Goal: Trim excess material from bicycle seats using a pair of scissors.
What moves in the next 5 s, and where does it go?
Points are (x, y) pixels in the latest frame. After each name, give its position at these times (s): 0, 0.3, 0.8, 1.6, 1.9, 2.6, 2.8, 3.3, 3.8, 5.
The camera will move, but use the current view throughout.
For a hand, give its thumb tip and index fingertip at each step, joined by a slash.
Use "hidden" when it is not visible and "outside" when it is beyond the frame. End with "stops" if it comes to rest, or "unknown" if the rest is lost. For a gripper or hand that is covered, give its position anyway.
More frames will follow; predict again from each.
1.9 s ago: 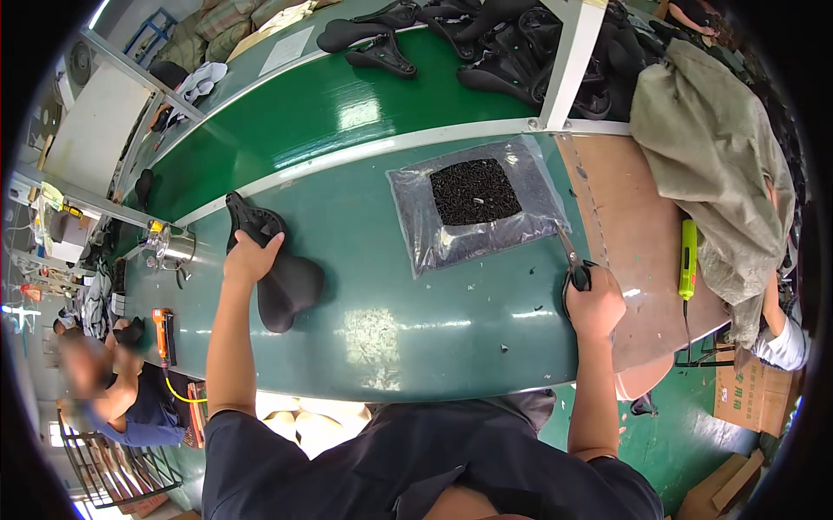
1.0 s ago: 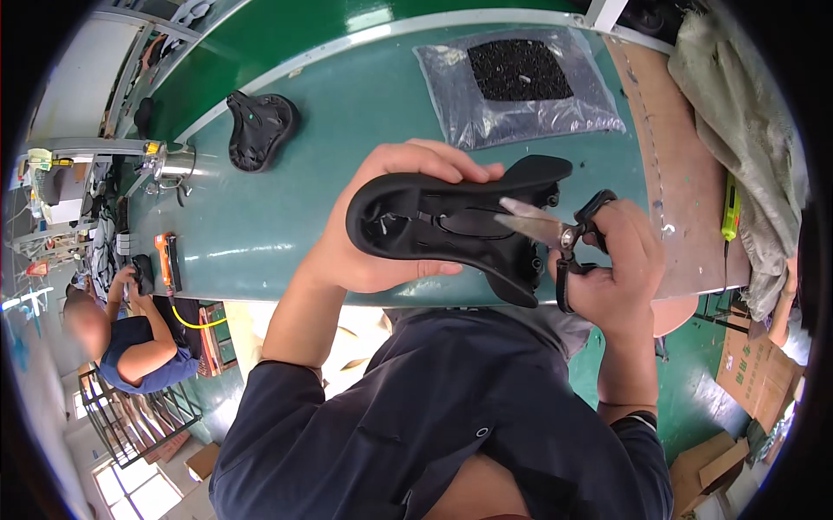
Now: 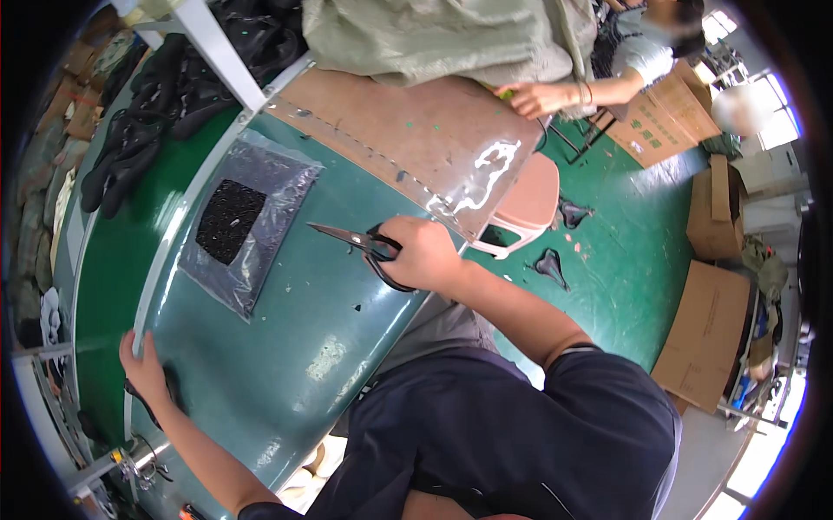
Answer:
black-handled scissors: (364, 243) (341, 262) (318, 252) (311, 259) (317, 255) (343, 255) (351, 250) (364, 249) (387, 277) (370, 276)
black bicycle seat: (156, 390) (156, 401) (159, 386) (167, 398) (168, 393) (220, 405) (242, 391) (288, 353) (272, 356) (274, 350)
left hand: (142, 337)/(128, 334) (147, 400)/(141, 421) (154, 388)/(149, 403) (158, 398)/(151, 414) (158, 395)/(152, 408) (208, 423)/(189, 410) (217, 407)/(205, 388) (267, 353)/(263, 337) (304, 338)/(296, 321) (321, 315)/(318, 311)
right hand: (373, 257)/(384, 244) (355, 268)/(366, 254) (339, 265)/(345, 246) (336, 266)/(332, 253) (340, 267)/(339, 250) (359, 264)/(368, 249) (363, 259)/(375, 246) (380, 262)/(384, 245) (407, 275)/(407, 256) (395, 257)/(392, 253)

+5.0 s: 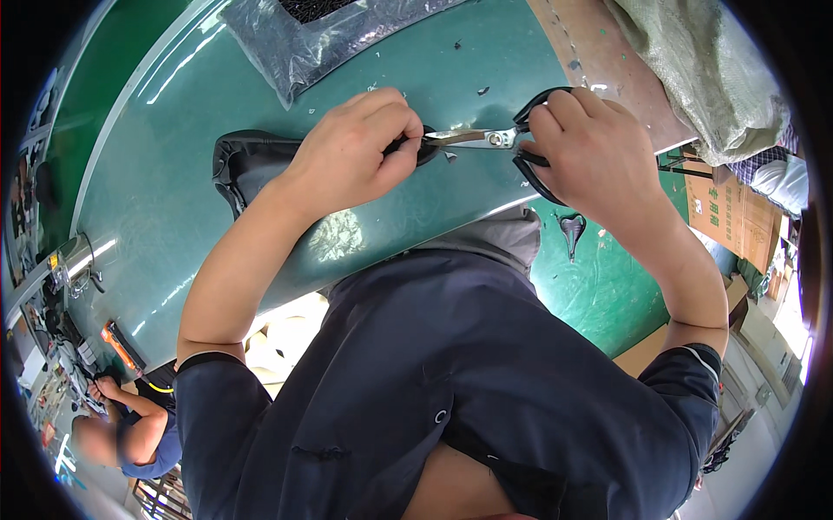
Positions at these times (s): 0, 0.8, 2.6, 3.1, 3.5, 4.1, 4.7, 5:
black-handled scissors: (502, 138) (502, 134) (503, 132) (489, 123) (482, 125) (493, 125) (484, 133) (546, 76)
black bicycle seat: (306, 159) (310, 161) (318, 169) (314, 167) (314, 169) (311, 173) (316, 180) (273, 174)
left hand: (403, 143)/(407, 136) (400, 140)/(406, 128) (402, 134)/(399, 130) (402, 132)/(398, 126) (403, 133)/(399, 128) (393, 142)/(388, 139) (378, 134)/(375, 132) (414, 150)/(445, 118)
right hand: (547, 140)/(551, 134) (547, 134)/(552, 127) (534, 139)/(550, 119) (526, 135)/(536, 110) (509, 128)/(522, 108) (517, 126)/(536, 109) (515, 131)/(530, 120) (555, 97)/(572, 81)

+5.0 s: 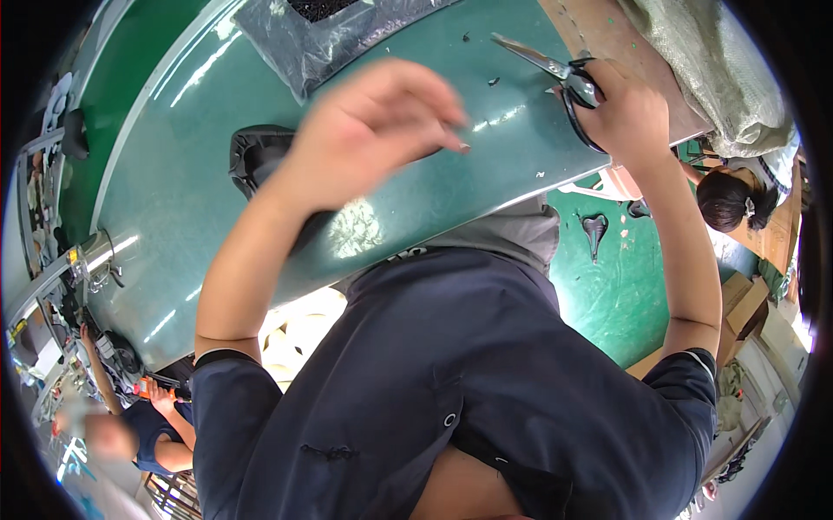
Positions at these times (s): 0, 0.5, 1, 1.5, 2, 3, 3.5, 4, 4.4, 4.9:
black-handled scissors: (564, 74) (566, 76) (561, 74) (567, 76) (558, 63) (577, 79) (596, 105) (629, 119) (617, 118) (585, 87)
black bicycle seat: (297, 166) (312, 179) hidden hidden hidden hidden hidden hidden hidden hidden
black bicycle seat: (74, 134) (74, 134) (74, 134) (74, 134) (74, 134) (74, 134) (74, 134) (110, 69) (82, 73) hidden
left hand: (433, 145)/(462, 113) (401, 189)/(437, 141) outside (598, 301)/(644, 194) (563, 198)/(578, 141) (185, 146)/(178, 142) (116, 107)/(102, 122) (132, 69)/(114, 86) (99, 98)/(112, 81) (178, 13)/(184, 12)
right hand: (573, 95)/(589, 79) (560, 89)/(583, 91) (564, 85)/(583, 87) (567, 86)/(586, 87) (554, 74)/(578, 74) (569, 82)/(590, 85) (586, 96)/(603, 100) (605, 102)/(623, 121) (602, 102)/(620, 111) (578, 87)/(592, 89)

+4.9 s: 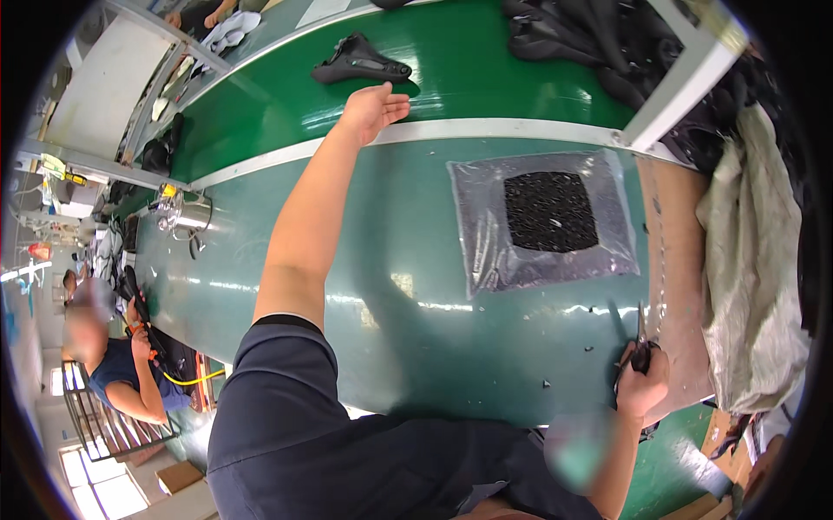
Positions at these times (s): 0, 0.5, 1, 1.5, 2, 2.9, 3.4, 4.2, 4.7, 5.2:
black-handled scissors: (640, 348) (634, 350) (636, 347) (607, 364) (564, 386) (557, 384) (558, 382) (551, 377) stops
black bicycle seat: (358, 62) (467, 52) (494, 178) (407, 330) (409, 333) (405, 330) (402, 329) stops
left hand: (387, 85)/(389, 85) (406, 79)/(402, 56) (396, 165)/(394, 149) (498, 375)/(496, 360) (491, 366)/(494, 364) (485, 356)/(490, 357) (491, 366)/(498, 360) (485, 358)/(491, 356) (493, 364)/(497, 357) (487, 357)/(492, 358)
right hand: (636, 346)/(644, 351) (630, 348)/(640, 357) (629, 348)/(640, 355) (597, 375)/(620, 369) (575, 400)/(594, 394) (573, 398)/(587, 388) (575, 396)/(589, 387) (567, 390)/(582, 381) (573, 389)/(586, 373) (574, 389)/(587, 375)

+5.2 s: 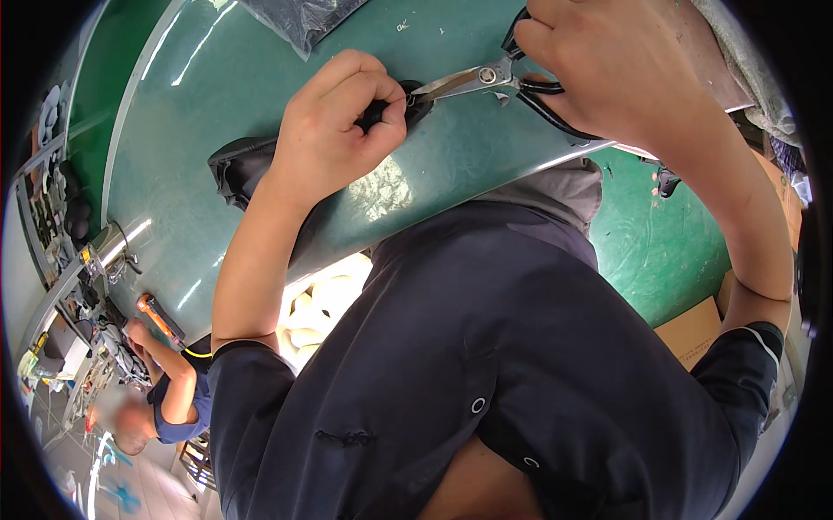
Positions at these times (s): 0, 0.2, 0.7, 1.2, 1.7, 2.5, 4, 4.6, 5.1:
black-handled scissors: (493, 74) (492, 75) (498, 83) (538, 75) (492, 77) (489, 71) (553, 60) (486, 63) (464, 67)
left hand: (388, 108)/(388, 102) (393, 111)/(390, 99) (394, 108)/(394, 97) (404, 103)/(402, 96) (385, 84)/(381, 82) (297, 74)/(304, 79) (403, 110)/(413, 92) (382, 102)/(383, 99) (384, 95)/(386, 92)
right hand: (550, 84)/(555, 56) (548, 85)/(555, 58) (559, 84)/(568, 64) (589, 103)/(607, 73) (545, 93)/(557, 60) (536, 76)/(542, 45) (586, 72)/(594, 42) (537, 81)/(543, 40) (513, 67)/(511, 38)

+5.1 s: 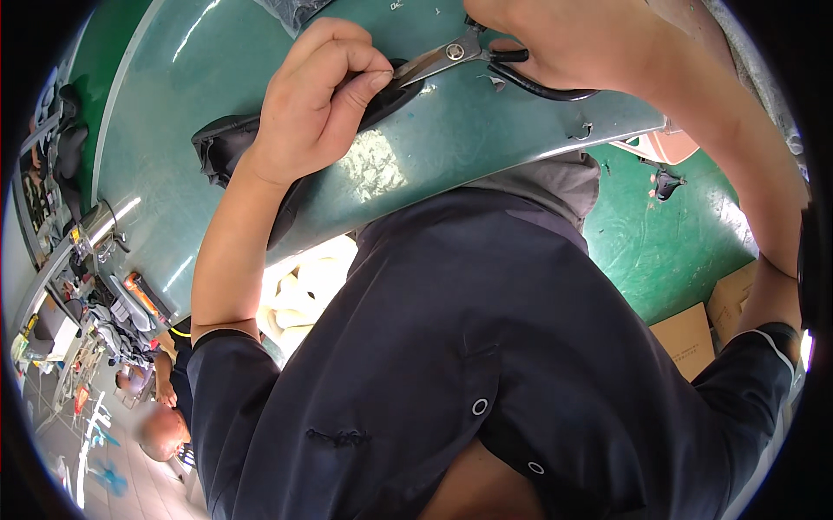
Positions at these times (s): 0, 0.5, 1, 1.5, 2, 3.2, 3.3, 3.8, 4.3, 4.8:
black-handled scissors: (461, 51) (499, 23) (625, 11) outside outside (594, 2) outside (564, 13) (510, 59) (466, 51)
black bicycle seat: (286, 133) (294, 138) (265, 155) hidden hidden hidden hidden hidden hidden hidden
black bicycle seat: hidden hidden hidden hidden hidden (97, 40) (89, 51) (191, 156) (224, 179) (224, 171)
left hand: (374, 75)/(376, 72) (312, 59)/(318, 49) (430, 145)/(461, 51) unknown
right hand: (513, 53)/(513, 24) (545, 47)/(552, 6) (604, 28)/(618, 24) (610, 4)/outside (593, 20)/(606, 3) (589, 15)/outside (588, 14)/outside (587, 57)/(591, 13) (551, 82)/(567, 43) (515, 80)/(536, 40)

